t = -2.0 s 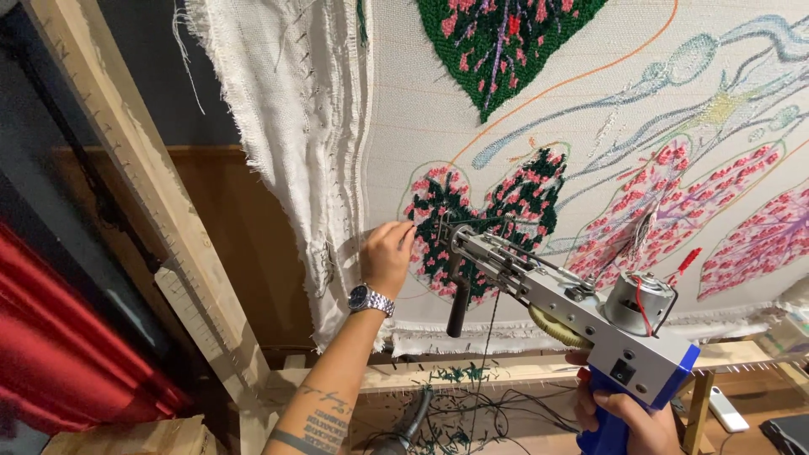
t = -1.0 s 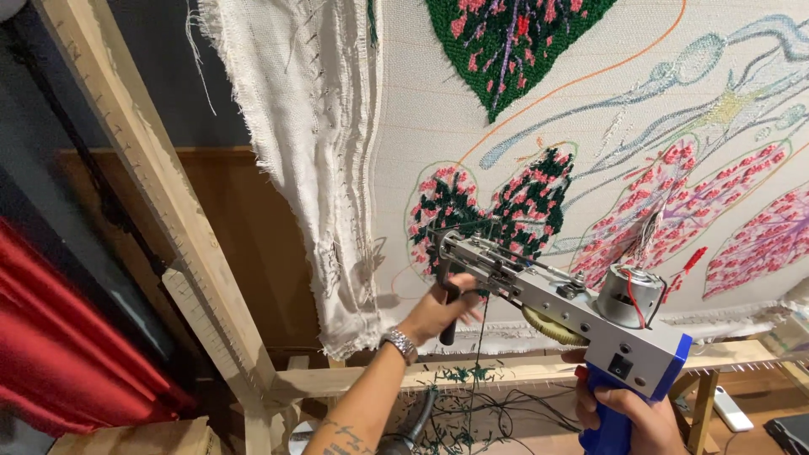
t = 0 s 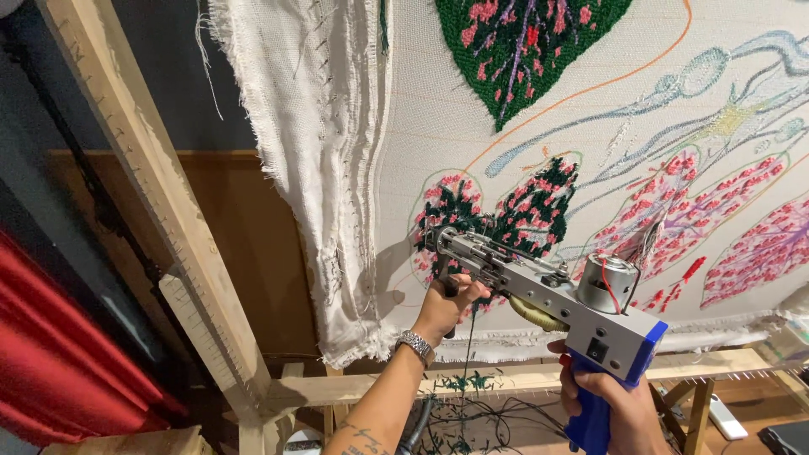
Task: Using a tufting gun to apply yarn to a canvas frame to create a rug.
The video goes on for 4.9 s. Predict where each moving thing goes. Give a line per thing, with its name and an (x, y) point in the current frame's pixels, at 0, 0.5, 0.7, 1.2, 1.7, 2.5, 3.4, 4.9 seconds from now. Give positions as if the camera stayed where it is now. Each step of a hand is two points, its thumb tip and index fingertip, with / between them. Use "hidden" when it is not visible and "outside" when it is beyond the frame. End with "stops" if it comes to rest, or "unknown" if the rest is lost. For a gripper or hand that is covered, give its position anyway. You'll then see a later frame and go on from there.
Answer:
silver and blue tufting gun: (565, 310) (554, 301) (549, 298) (524, 299) (529, 300) (544, 299) (571, 302) (542, 295)
left hand: (479, 283)/(475, 291) (477, 280)/(473, 282) (477, 280)/(476, 284) (462, 270)/(458, 264) (462, 273)/(459, 271) (461, 264)/(459, 265) (485, 281)/(482, 289) (477, 276)/(480, 284)
right hand: (585, 379)/(561, 345) (569, 366)/(550, 336) (561, 363)/(544, 334) (527, 352)/(524, 338) (530, 356)/(523, 346) (545, 356)/(539, 339) (593, 378)/(573, 336) (548, 354)/(535, 335)

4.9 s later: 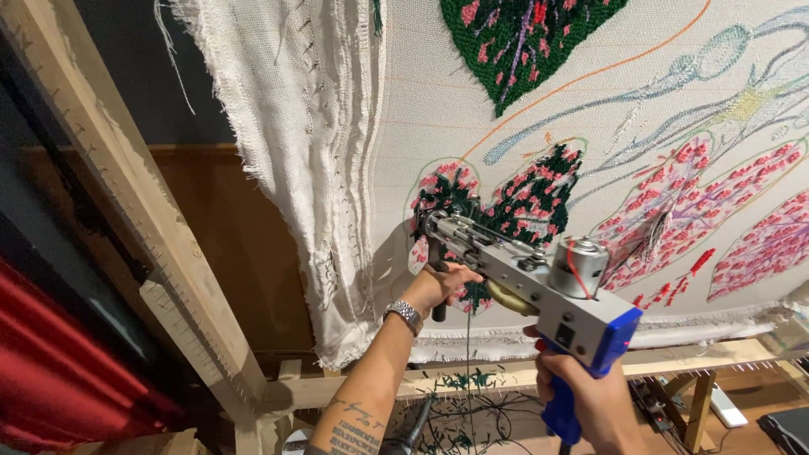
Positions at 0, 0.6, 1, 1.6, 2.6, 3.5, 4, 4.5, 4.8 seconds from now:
silver and blue tufting gun: (544, 293) (538, 295) (545, 294) (550, 285) (604, 312) (585, 301) (546, 292) stops
left hand: (475, 272)/(479, 280) (465, 267)/(463, 275) (467, 269)/(469, 276) (463, 265)/(470, 268) (510, 296)/(506, 303) (498, 294)/(500, 298) (475, 270)/(476, 280) (466, 268)/(465, 272) (471, 262)/(471, 268)
right hand: (549, 357)/(536, 337) (544, 355)/(532, 342) (553, 353)/(540, 338) (558, 348)/(545, 332) (639, 391)/(610, 352) (607, 373)/(580, 339) (552, 360)/(540, 330) (546, 354)/(536, 340) (547, 351)/(537, 336)

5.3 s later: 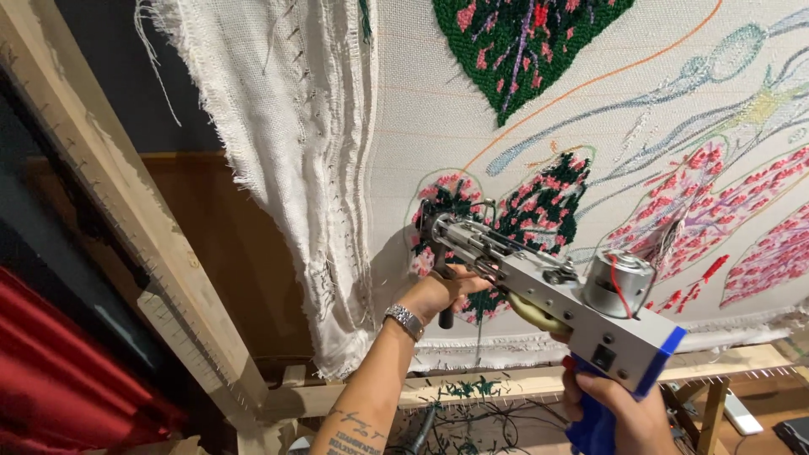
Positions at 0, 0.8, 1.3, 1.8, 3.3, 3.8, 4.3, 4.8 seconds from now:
silver and blue tufting gun: (571, 311) (592, 327) (575, 309) (546, 308) (620, 341) (635, 356) (629, 353) (647, 346)
left hand: (484, 280)/(476, 288) (502, 320)/(491, 326) (498, 302)/(491, 306) (476, 286)/(474, 290) (518, 310)/(518, 317) (517, 328)/(521, 321) (497, 328)/(507, 308) (414, 240)/(406, 236)
right hand: (588, 381)/(576, 356) (620, 401)/(602, 360) (592, 380)/(573, 351) (554, 375)/(543, 357) (655, 423)/(617, 386) (653, 428)/(628, 394) (651, 423)/(628, 383) (664, 422)/(632, 389)

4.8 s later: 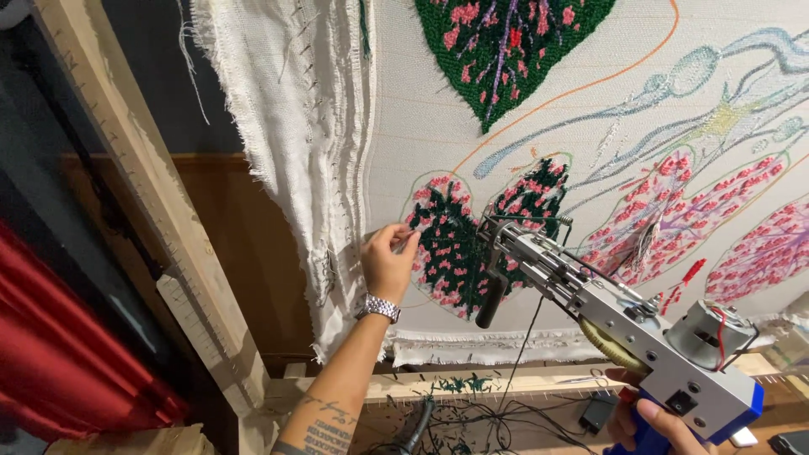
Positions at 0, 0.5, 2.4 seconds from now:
silver and blue tufting gun: (629, 335) (653, 341) (483, 404)
left hand: (415, 234)/(407, 231) (408, 237)/(403, 239) (407, 392)/(404, 400)
right hand: (642, 404)/(617, 376) (661, 414)/(635, 385) outside/(544, 426)

